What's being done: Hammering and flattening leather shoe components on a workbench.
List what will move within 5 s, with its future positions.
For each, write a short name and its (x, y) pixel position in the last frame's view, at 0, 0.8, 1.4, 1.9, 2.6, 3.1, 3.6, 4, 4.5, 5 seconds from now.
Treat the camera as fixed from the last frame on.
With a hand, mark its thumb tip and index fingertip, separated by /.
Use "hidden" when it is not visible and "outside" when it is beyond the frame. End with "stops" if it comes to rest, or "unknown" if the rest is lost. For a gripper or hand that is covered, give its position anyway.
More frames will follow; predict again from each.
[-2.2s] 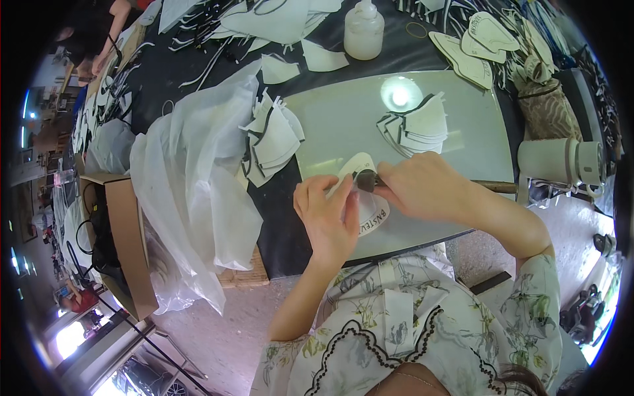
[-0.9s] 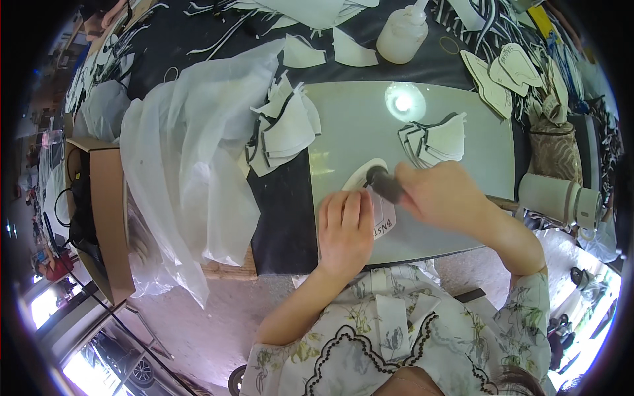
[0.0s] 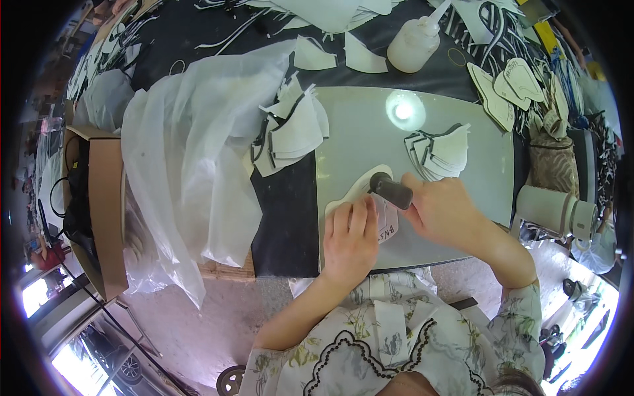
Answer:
hammer with wooden handle: (393, 191) (396, 194) (390, 195) (383, 203) (373, 211) (370, 217) (359, 223) (370, 212) (360, 213) (381, 192)
cream template card with lettering: (379, 210) (378, 215) (372, 215) (372, 216) (366, 221) (362, 219) (364, 217) (363, 223) (361, 225) (361, 217)
white leather piece with black trim: (378, 206) (376, 211) (372, 215) (372, 218) (363, 225) (357, 224) (360, 220) (359, 226) (357, 229) (361, 221)
left hand: (370, 217)/(369, 204) (363, 228)/(362, 205) (357, 226)/(358, 209) (359, 236)/(359, 214) (353, 242)/(353, 226) (355, 237)/(347, 234) (355, 238)/(347, 236) (351, 237)/(343, 236) (348, 236)/(339, 236) (346, 232)/(335, 228)
right hand: (395, 205)/(415, 196) (394, 209)/(407, 197) (394, 207)/(413, 198) (389, 215)/(408, 203) (391, 216)/(399, 197) (383, 226)/(400, 205) (375, 230)/(380, 211) (366, 230)/(382, 210) (369, 221)/(383, 207) (369, 208)/(391, 196)

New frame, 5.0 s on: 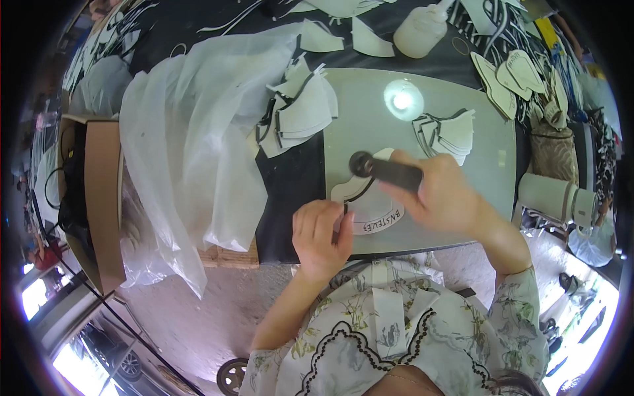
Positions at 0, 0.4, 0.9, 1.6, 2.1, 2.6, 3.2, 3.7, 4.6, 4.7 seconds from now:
hammer with wooden handle: (390, 172) (391, 171) (418, 149) (407, 155) (451, 157) (484, 164) (467, 159) (418, 167) (394, 165) (395, 164)
white leather piece with black trim: (369, 202) (370, 198) (383, 186) (363, 190) (303, 87) (309, 106) stops
white leather piece with black trim: (457, 130) (457, 130) (457, 130) (457, 130) (457, 130) (452, 132) (364, 177) (376, 194) (370, 198) (370, 199)
left hand: (352, 215)/(342, 210) (344, 201)/(335, 187) (388, 194)/(367, 196) (362, 181)/(358, 197) (321, 97)/(305, 104) (447, 138)/(434, 115) (359, 190)/(350, 168) (365, 207)/(353, 188) (346, 199)/(335, 195) (344, 199)/(335, 199)
right hand: (379, 187)/(399, 176) (398, 179)/(415, 171) (416, 163)/(409, 166) (402, 170)/(393, 180) (445, 165)/(430, 171) (480, 169)/(464, 180) (464, 168)/(450, 184) (415, 184)/(405, 186) (391, 188)/(390, 191) (391, 188)/(390, 193)

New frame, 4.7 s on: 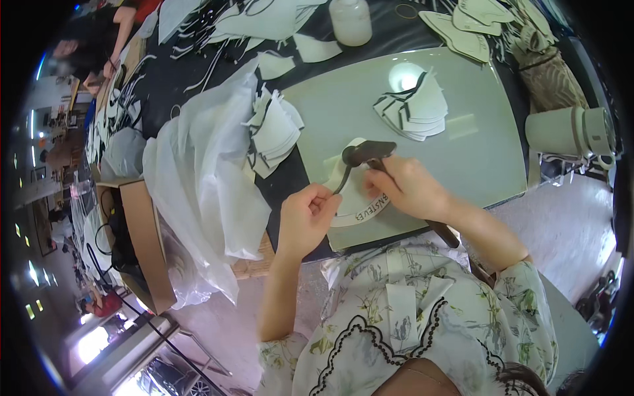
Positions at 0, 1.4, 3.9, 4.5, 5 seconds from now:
hammer with wooden handle: (371, 151) (387, 148) (378, 157) stops
cream template card with lettering: (355, 196) (358, 184) (369, 180) stops
white leather piece with black trim: (355, 191) (357, 185) (366, 176) stops
left hand: (337, 197)/(330, 199) (368, 235)/(363, 210) (357, 170)/(353, 163) (361, 184)/(358, 168) (360, 185)/(358, 170)
right hand: (371, 175)/(376, 180) (387, 167)/(398, 166) (387, 164)/(405, 151) (386, 162)/(402, 147) (384, 167)/(399, 150)

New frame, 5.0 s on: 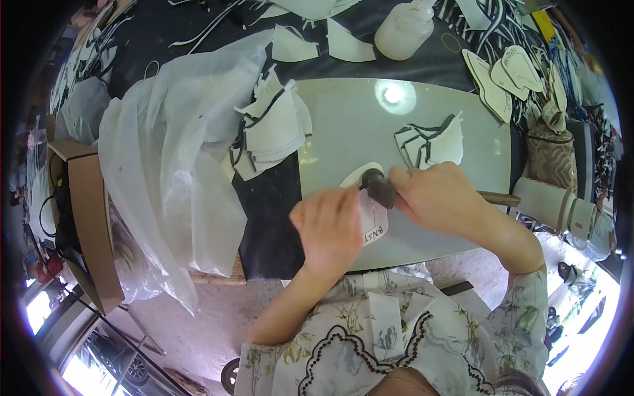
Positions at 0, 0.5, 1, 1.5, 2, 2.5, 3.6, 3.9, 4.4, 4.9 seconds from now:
hammer with wooden handle: (380, 189) (381, 187) (383, 187) (380, 188) (378, 195) (370, 199) (362, 207) (359, 211) (344, 224) (336, 222)
cream template card with lettering: (369, 211) (369, 210) (371, 211) (367, 209) (363, 211) (363, 212) (356, 215) (354, 217) (353, 209) (351, 207)
white leather piece with black trim: (368, 208) (367, 207) (369, 207) (367, 209) (364, 213) (364, 217) (355, 221) (353, 225) (355, 219) (350, 218)
left hand: (354, 209)/(358, 195) (355, 212)/(352, 195) (358, 225)/(355, 199) (349, 218)/(352, 203) (347, 222)/(344, 201) (348, 229)/(348, 208) (340, 236)/(339, 221) (341, 238)/(337, 226) (344, 238)/(329, 236) (342, 235)/(318, 232)
right hand: (388, 200)/(408, 186) (387, 196)/(411, 187) (387, 199)/(408, 188) (388, 201)/(405, 189) (385, 205)/(403, 195) (381, 212)/(400, 200) (377, 216)/(390, 199) (379, 217)/(386, 197) (362, 234)/(369, 214) (349, 232)/(368, 214)

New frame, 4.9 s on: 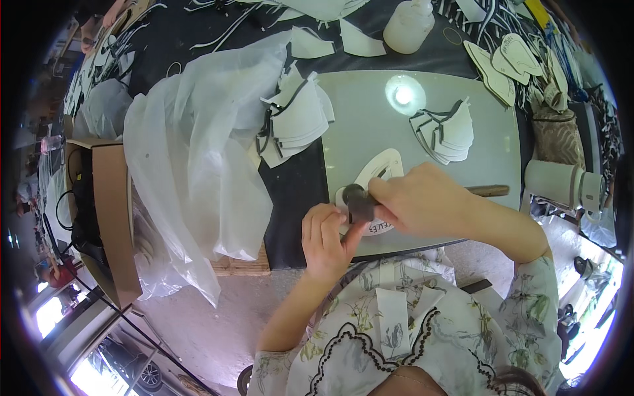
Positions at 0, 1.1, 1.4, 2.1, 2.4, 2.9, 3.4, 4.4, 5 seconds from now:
hammer with wooden handle: (360, 203) (403, 144) (401, 148) (417, 150) (386, 168) (400, 148) (403, 139) (501, 126) (494, 128)
cream template card with lettering: (372, 192) (381, 200) (381, 200) (386, 193) (381, 196) (394, 198) (394, 198) (405, 186) (424, 173)
white leather piece with black trim: (372, 202) (389, 193) (391, 191) (388, 193) (381, 198) (384, 189) (383, 181) (306, 113) (306, 113)
left hand: (364, 220)/(342, 216) (370, 184)/(369, 178) (369, 180)/(369, 176) (358, 203)/(366, 195) (356, 209)/(361, 198) (383, 187)/(363, 197) (376, 188)/(361, 194) (376, 184)/(377, 140) (451, 137)/(454, 121)
right hand: (373, 212)/(390, 194) (399, 180)/(407, 188) (398, 178)/(402, 185) (419, 163)/(425, 162) (396, 184)/(409, 173) (403, 162)/(405, 178) (398, 157)/(400, 174) (502, 134)/(485, 142) (492, 137)/(478, 147)

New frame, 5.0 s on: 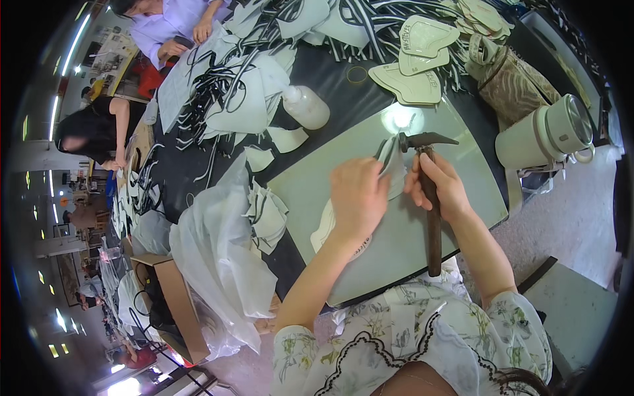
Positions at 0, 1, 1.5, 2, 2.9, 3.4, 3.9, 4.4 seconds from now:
hammer with wooden handle: (424, 142) (375, 184) (373, 186) (359, 195) (356, 196) (354, 195) (358, 194) (360, 228)
cream template card with lettering: (329, 228) (329, 228) (329, 228) (329, 228) (329, 228) (329, 245) (329, 235) (326, 250)
white leather piece with black trim: (392, 164) (346, 228) (344, 229) (342, 233) (346, 231) (344, 233) (345, 226) (348, 244)
left hand: (384, 178)/(376, 165) (347, 239)/(324, 217) (346, 236)/(322, 218) (334, 243)/(316, 225) (351, 250)/(337, 240) (342, 244)/(328, 237) (361, 263)/(349, 242) (348, 252)/(339, 238)
right hand: (424, 153)/(417, 169) (373, 204)/(368, 203) (368, 207)/(363, 205) (359, 215)/(361, 214) (357, 218)/(358, 214) (354, 217)/(356, 214) (359, 213)/(362, 213) (365, 233)/(382, 219)

